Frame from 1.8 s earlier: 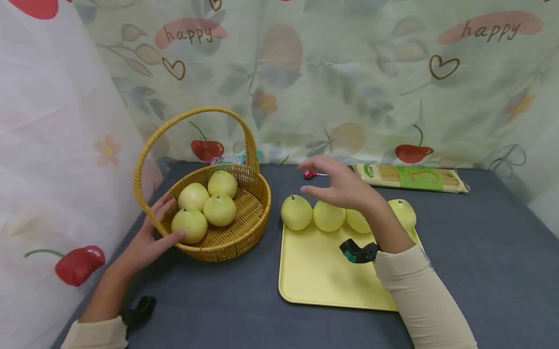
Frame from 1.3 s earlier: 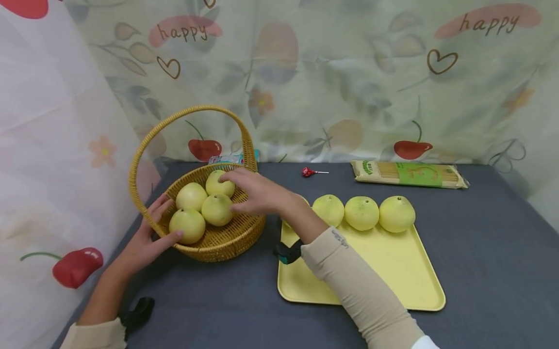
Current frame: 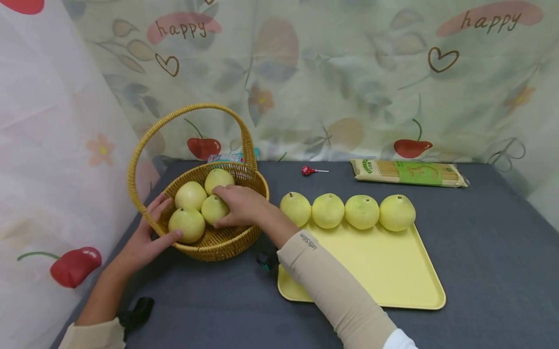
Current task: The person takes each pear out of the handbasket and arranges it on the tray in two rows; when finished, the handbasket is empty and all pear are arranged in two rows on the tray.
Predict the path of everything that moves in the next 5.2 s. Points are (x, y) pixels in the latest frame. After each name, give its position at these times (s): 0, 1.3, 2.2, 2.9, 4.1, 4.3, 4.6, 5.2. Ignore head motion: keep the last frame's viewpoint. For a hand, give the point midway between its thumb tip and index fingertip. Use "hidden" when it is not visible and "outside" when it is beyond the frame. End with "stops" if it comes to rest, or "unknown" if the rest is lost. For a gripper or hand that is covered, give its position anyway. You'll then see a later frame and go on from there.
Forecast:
yellow-green pear: (217, 210) (222, 208) (250, 209) (289, 225) (298, 240) stops
right hand: (216, 208) (217, 202) (244, 205) (281, 224) (295, 238) (295, 240) (290, 237) (230, 222)

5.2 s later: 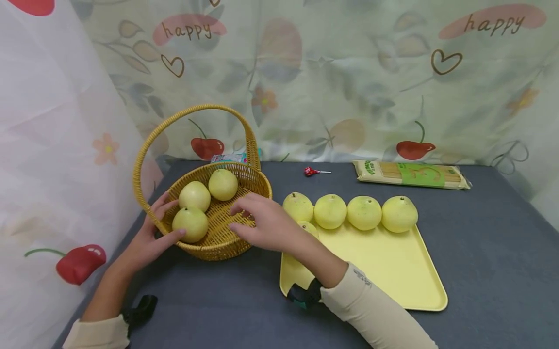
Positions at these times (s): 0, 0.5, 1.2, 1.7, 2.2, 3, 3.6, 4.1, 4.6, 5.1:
yellow-green pear: (190, 225) (190, 225) (191, 227) (193, 225) (200, 218) (226, 198) (259, 190) (294, 196) (326, 210) (335, 233)
right hand: (233, 222) (195, 219) (193, 225) (195, 221) (201, 214) (225, 194) (258, 185) (290, 192) (322, 206) (334, 228)

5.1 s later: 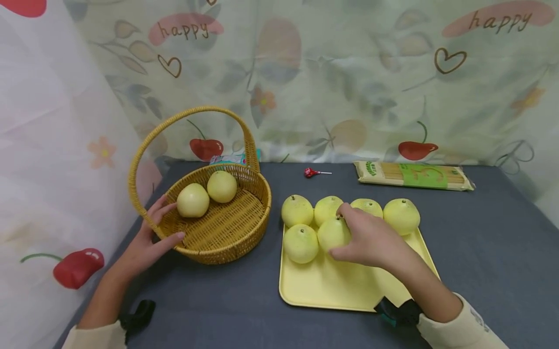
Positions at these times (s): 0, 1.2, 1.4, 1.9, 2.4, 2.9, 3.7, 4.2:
yellow-green pear: (222, 187) (222, 187) (222, 187) (221, 187) (220, 186) (219, 191) (221, 198) (221, 201)
right hand: (335, 232) (306, 210) (274, 206) (227, 190) (216, 182) (216, 183) (219, 196) (218, 198)

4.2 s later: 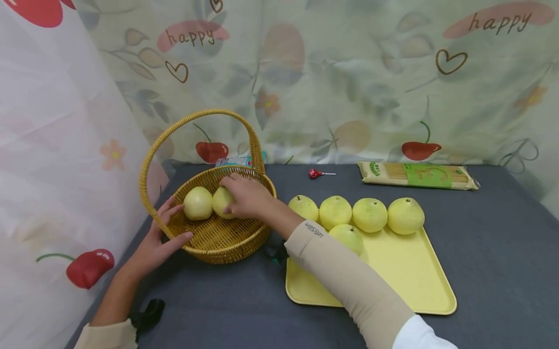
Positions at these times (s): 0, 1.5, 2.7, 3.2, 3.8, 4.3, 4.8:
yellow-green pear: (227, 202) (260, 197) (327, 193) (368, 195) (387, 214) (384, 237) (382, 242)
right hand: (224, 198) (261, 193) (329, 191) (371, 191) (388, 210) (383, 231) (380, 234)

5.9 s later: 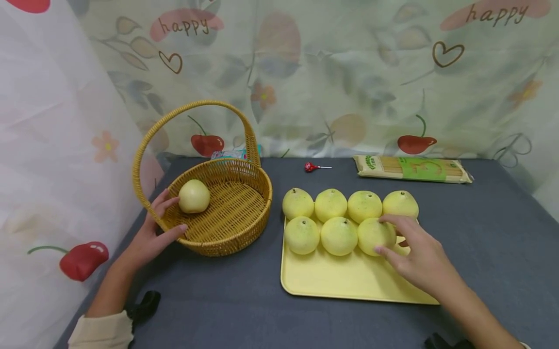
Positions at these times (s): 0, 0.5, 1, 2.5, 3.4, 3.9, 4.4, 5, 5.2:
pale yellow pear: (194, 197) (194, 197) (194, 197) (217, 216) (237, 217) (238, 216) (238, 212) (247, 203) (259, 204)
right hand: (373, 233) (359, 211) (275, 186) (197, 213) (221, 219) (225, 217) (226, 211) (237, 201) (250, 201)

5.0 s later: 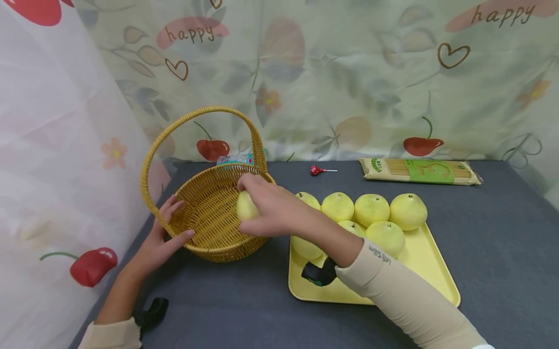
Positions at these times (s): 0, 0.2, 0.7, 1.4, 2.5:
pale yellow pear: (254, 207) (267, 208) (318, 208) (388, 209) hidden
right hand: (244, 206) (258, 205) (309, 203) (377, 201) unknown

